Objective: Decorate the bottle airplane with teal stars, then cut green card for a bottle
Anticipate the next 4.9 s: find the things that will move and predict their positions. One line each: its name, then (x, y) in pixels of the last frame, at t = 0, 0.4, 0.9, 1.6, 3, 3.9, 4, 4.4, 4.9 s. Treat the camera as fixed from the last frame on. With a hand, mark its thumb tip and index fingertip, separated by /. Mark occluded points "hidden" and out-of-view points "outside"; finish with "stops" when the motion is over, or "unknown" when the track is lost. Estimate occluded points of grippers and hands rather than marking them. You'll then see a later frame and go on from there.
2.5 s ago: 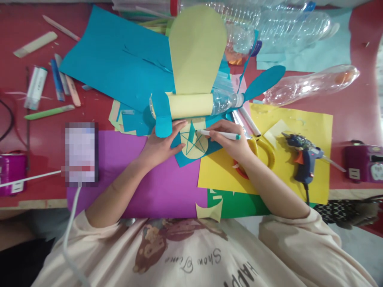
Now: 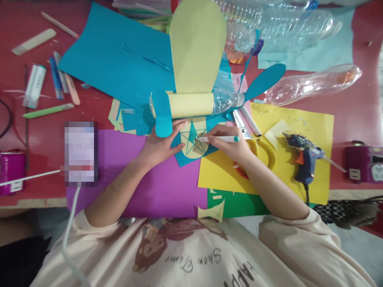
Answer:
white marker with teal end: (218, 140) (219, 139) (221, 136) (220, 138) (221, 137) (212, 143) (211, 143) (211, 147) (214, 144)
right hand: (206, 138)/(207, 143) (207, 138)/(207, 142) (209, 134)/(210, 139) (209, 136)/(209, 142) (209, 135)/(212, 142) (196, 143)/(197, 144) (196, 143)/(197, 144) (196, 149)/(196, 151) (198, 144)/(198, 145)

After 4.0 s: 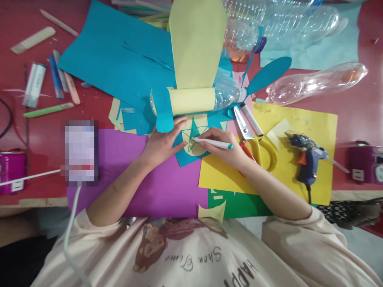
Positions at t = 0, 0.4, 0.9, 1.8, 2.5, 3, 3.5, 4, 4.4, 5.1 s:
right hand: (197, 143)/(198, 143) (197, 149)/(197, 150) (199, 144)/(199, 145) (198, 152)/(199, 156) (199, 145)/(199, 146) (198, 150)/(199, 153) (200, 143)/(199, 145) (199, 151)/(199, 153) (201, 143)/(201, 145) (202, 141)/(204, 144)

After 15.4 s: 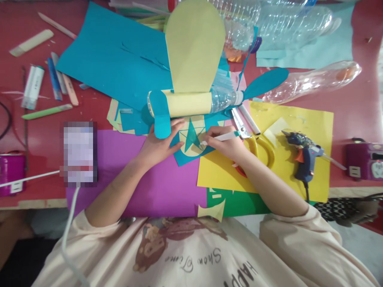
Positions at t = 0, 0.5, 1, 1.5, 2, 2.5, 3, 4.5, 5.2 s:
white marker with teal end: (220, 138) (221, 136) (220, 140) (220, 139) (220, 139) (220, 138) (222, 129) (219, 128) (222, 131)
left hand: (182, 141)/(187, 125) (182, 141)/(187, 125) (182, 141)/(186, 125) (182, 141)/(186, 125) (182, 141)/(186, 125) (182, 141)/(186, 125) (182, 140)/(185, 125) (181, 141)/(190, 134) (181, 141)/(190, 134)
right hand: (205, 139)/(209, 145) (206, 138)/(209, 144) (206, 141)/(211, 148) (206, 142)/(212, 148) (208, 142)/(213, 148) (207, 140)/(211, 147) (206, 125)/(201, 128) (203, 127)/(202, 129) (206, 130)/(205, 135)

